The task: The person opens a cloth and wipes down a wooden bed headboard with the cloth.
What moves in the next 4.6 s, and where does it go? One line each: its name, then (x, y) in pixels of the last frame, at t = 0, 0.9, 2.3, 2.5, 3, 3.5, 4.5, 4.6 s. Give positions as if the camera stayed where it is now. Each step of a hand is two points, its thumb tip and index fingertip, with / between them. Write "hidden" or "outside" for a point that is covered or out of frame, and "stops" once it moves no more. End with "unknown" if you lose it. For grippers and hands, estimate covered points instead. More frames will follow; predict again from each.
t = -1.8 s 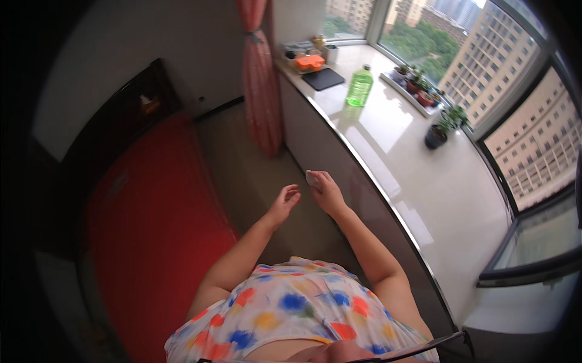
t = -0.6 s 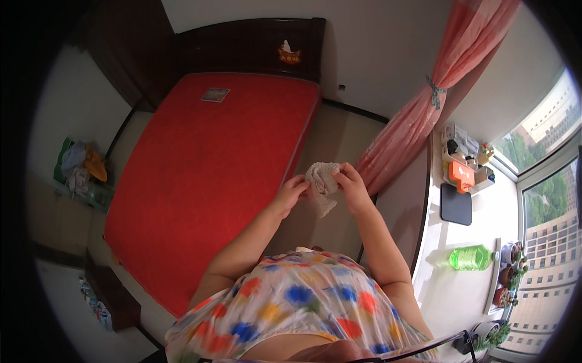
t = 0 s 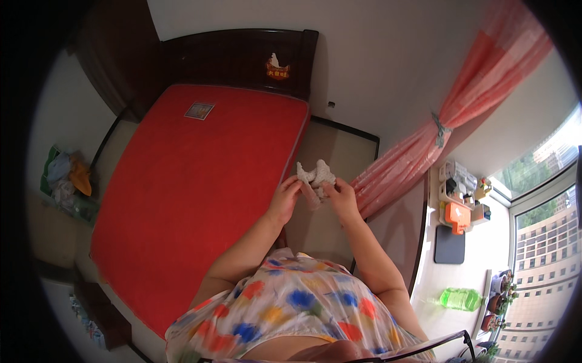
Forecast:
small white cloth: (315, 181) (301, 103) (302, 80) (295, 80) (287, 77) (275, 71) (265, 49) (258, 49)
left hand: (299, 181)/(305, 177) (279, 98)/(285, 95) (297, 76)/(300, 77) (291, 77)/(293, 75) (282, 77)/(279, 75) (273, 75)/(270, 76) (261, 47)/(259, 46) (255, 48)/(254, 46)
right hand: (325, 182)/(323, 186) (323, 98)/(321, 91) (303, 73)/(303, 75) (299, 81)/(301, 76) (288, 75)/(289, 74) (277, 70)/(277, 70) (267, 49)/(263, 48) (260, 50)/(258, 49)

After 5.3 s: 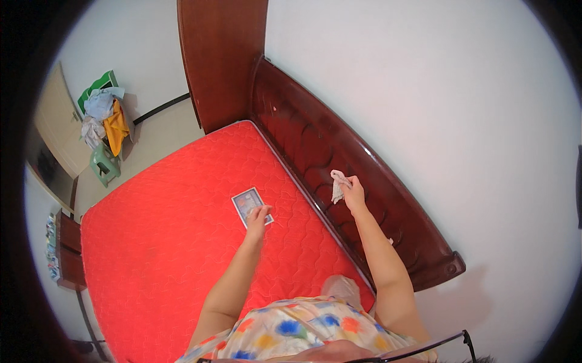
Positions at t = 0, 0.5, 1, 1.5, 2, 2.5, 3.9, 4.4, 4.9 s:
small white cloth: (338, 184) (327, 119) (321, 120) (332, 120) (317, 102) (280, 90) (260, 65) (268, 72) (267, 68)
left hand: (264, 208)/(270, 207) (267, 198)/(267, 199) (266, 160)/(272, 162) (262, 130)/(268, 133) (252, 125)/(257, 128) (257, 112)/(262, 115) (280, 96)/(274, 86) (281, 91)/(273, 83) (257, 118)/(256, 118)
right hand: (342, 183)/(345, 183) (332, 121)/(332, 116) (322, 125)/(325, 119) (335, 125)/(338, 120) (321, 106)/(323, 99) (283, 93)/(283, 88) (264, 65)/(261, 64) (271, 73)/(270, 73) (269, 70)/(269, 69)

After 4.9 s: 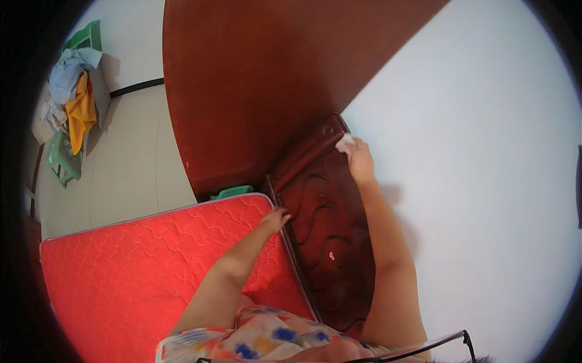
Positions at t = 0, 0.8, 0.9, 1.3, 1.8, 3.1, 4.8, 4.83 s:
small white cloth: (346, 143) (312, 131) (330, 118) (316, 144) (332, 129) (293, 152) (287, 213) (286, 210)
left hand: (290, 217)/(286, 209) (232, 242)/(222, 228) (236, 243)/(224, 227) (237, 252)/(221, 235) (227, 263)/(212, 246) (226, 265)/(209, 243) stops
right hand: (348, 151)/(347, 145) (308, 136)/(307, 130) (330, 123)/(329, 117) (309, 155)/(310, 144) (326, 137)/(325, 135) (289, 161)/(289, 155) (284, 218)/(284, 218) (285, 215)/(284, 214)

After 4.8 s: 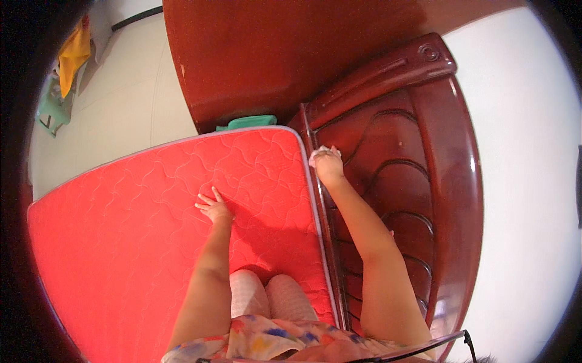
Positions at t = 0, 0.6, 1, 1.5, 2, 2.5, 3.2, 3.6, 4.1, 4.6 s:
small white cloth: (322, 155) (386, 102) (324, 127) (315, 146) (323, 192) (370, 149) (385, 110) (344, 156) (324, 170) (329, 209)
left hand: (232, 216)/(212, 187) (235, 215)/(217, 185) (227, 217)/(211, 189) (234, 219)/(213, 188) (233, 216)/(213, 184) (236, 227)/(220, 197) unknown
right hand: (320, 161)/(319, 160) (382, 110)/(384, 102) (320, 137)/(323, 128) (311, 156)/(314, 151) (320, 203)/(323, 195) (375, 168)/(368, 155) (381, 127)/(384, 108) (340, 173)/(341, 156) (318, 185)/(320, 172) (325, 222)/(327, 211)

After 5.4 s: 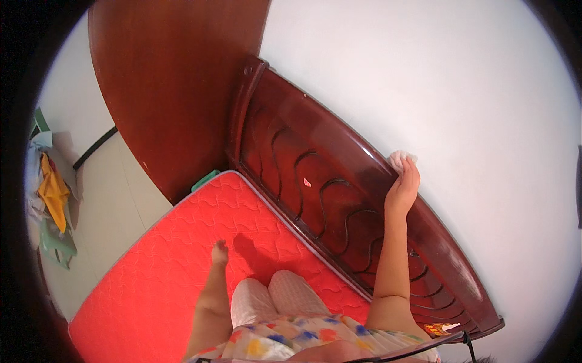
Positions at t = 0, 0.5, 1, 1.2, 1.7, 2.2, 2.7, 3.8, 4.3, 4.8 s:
small white cloth: (400, 162) (359, 140) (310, 97) (287, 83) (269, 99) (306, 136) (368, 170) (263, 100) (290, 155) (293, 150)
left hand: (226, 248)/(223, 241) (224, 248)/(224, 244) (229, 257)/(228, 255) (224, 258)/(223, 256) (228, 257)/(225, 253) (234, 260)/(233, 256) (238, 262)/(237, 259) (228, 267)/(226, 264) (233, 268)/(231, 266) (231, 267)/(215, 253)
right hand: (397, 172)/(399, 159) (352, 143)/(357, 131) (301, 102)/(305, 89) (280, 90)/(281, 77) (261, 114)/(257, 102) (305, 149)/(300, 137) (363, 183)/(362, 165) (261, 113)/(256, 102) (289, 168)/(282, 159) (293, 164)/(284, 152)

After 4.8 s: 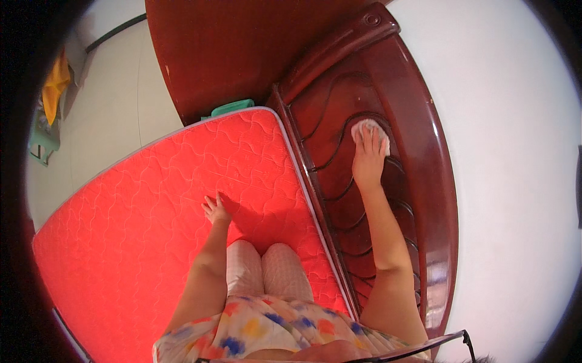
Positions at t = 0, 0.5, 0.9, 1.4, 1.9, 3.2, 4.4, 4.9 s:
small white cloth: (370, 136) (426, 130) (428, 131) (437, 185) (436, 196) (441, 289) (408, 170) (410, 239)
left hand: (228, 215)/(216, 193) (238, 187)/(229, 167) (334, 164)/(340, 133) (407, 217)/(417, 182) (407, 228)/(418, 179) (401, 264)/(422, 231) (303, 255)/(297, 238) (313, 262)/(307, 249)
right hand: (361, 150)/(360, 133) (422, 145)/(419, 129) (424, 143)/(430, 126) (435, 196)/(436, 182) (434, 207)/(434, 194) (439, 297)/(443, 286) (394, 185)/(392, 170) (398, 251)/(400, 238)

